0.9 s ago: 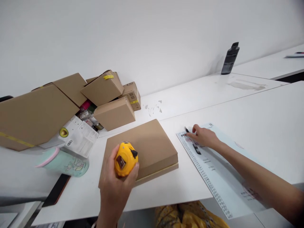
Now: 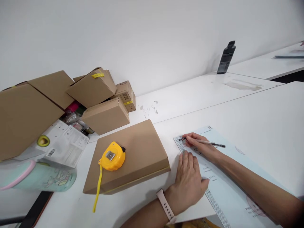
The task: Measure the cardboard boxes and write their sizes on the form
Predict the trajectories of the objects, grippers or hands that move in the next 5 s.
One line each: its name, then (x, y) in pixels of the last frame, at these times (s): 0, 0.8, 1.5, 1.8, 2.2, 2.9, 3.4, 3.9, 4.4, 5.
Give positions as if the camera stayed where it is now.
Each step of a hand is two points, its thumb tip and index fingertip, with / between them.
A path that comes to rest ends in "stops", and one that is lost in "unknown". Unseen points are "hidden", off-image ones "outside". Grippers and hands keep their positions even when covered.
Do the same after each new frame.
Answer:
black and clear pen: (205, 142) (205, 136) (202, 136) (202, 136) (201, 136) (202, 136) (202, 135) (203, 136) stops
right hand: (187, 135)/(185, 139) (185, 139)/(190, 142) (186, 143)/(193, 146) (186, 143)/(193, 146) (187, 143)/(193, 146) (186, 142)/(193, 146) (186, 142)/(193, 146) (187, 142)/(193, 145) stops

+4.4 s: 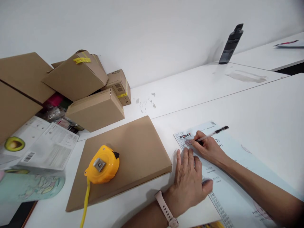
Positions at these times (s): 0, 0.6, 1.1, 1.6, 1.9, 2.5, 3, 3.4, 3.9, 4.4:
yellow tape measure: (103, 165) (103, 165) (103, 165) (103, 165) (103, 165) (103, 165) (109, 161) (120, 181) (98, 190) (59, 171)
black and clear pen: (209, 135) (211, 134) (210, 134) (211, 134) (210, 134) (208, 148) (202, 165) stops
right hand: (190, 140)/(196, 143) (191, 140)/(197, 143) (191, 140)/(197, 143) (192, 140)/(198, 143) (192, 140)/(198, 143) (202, 135)/(192, 132) (202, 133)/(195, 128) (203, 142)/(193, 137) (132, 192)/(150, 179) (149, 137)/(158, 136)

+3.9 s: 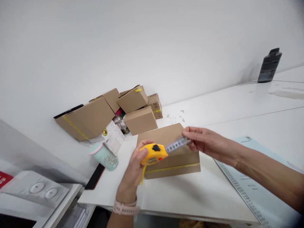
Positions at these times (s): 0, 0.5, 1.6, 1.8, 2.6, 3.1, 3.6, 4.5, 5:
yellow tape measure: (153, 154) (126, 147) (129, 148) (128, 148) (163, 205) (183, 191) (190, 198) (191, 199) (136, 212)
left hand: (148, 146)/(152, 143) (125, 140)/(128, 141) (126, 141)/(129, 141) (126, 140)/(129, 141) (155, 216)/(165, 182) (165, 180)/(179, 177) (177, 192)/(185, 184) (180, 193)/(185, 183) (133, 197)/(136, 184)
right hand: (182, 133)/(187, 138) (183, 131)/(189, 133) (182, 131)/(184, 135) (182, 131)/(184, 134) (170, 117)/(173, 119) (161, 126)/(166, 128) (162, 128)/(168, 130) (163, 128)/(168, 130) (181, 118)/(178, 123)

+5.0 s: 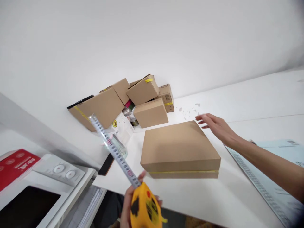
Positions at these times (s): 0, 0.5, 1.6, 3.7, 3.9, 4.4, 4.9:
cardboard box with yellow tape: (179, 149) hidden (182, 135) (167, 145) stops
yellow tape measure: (145, 207) (139, 180) (196, 204) outside (233, 221) (212, 176) (201, 171)
black and clear pen: (253, 143) (253, 143) (253, 143) (253, 143) (253, 143) (272, 156) (292, 146)
left hand: (143, 198)/(145, 182) (136, 180)/(140, 163) outside/(199, 194) unknown

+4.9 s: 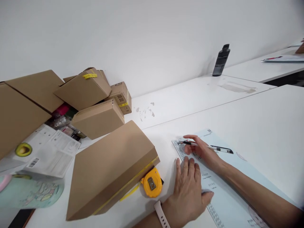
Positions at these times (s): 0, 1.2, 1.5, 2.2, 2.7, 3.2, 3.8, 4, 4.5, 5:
right hand: (193, 136)/(184, 141) (185, 146)/(193, 152) stops

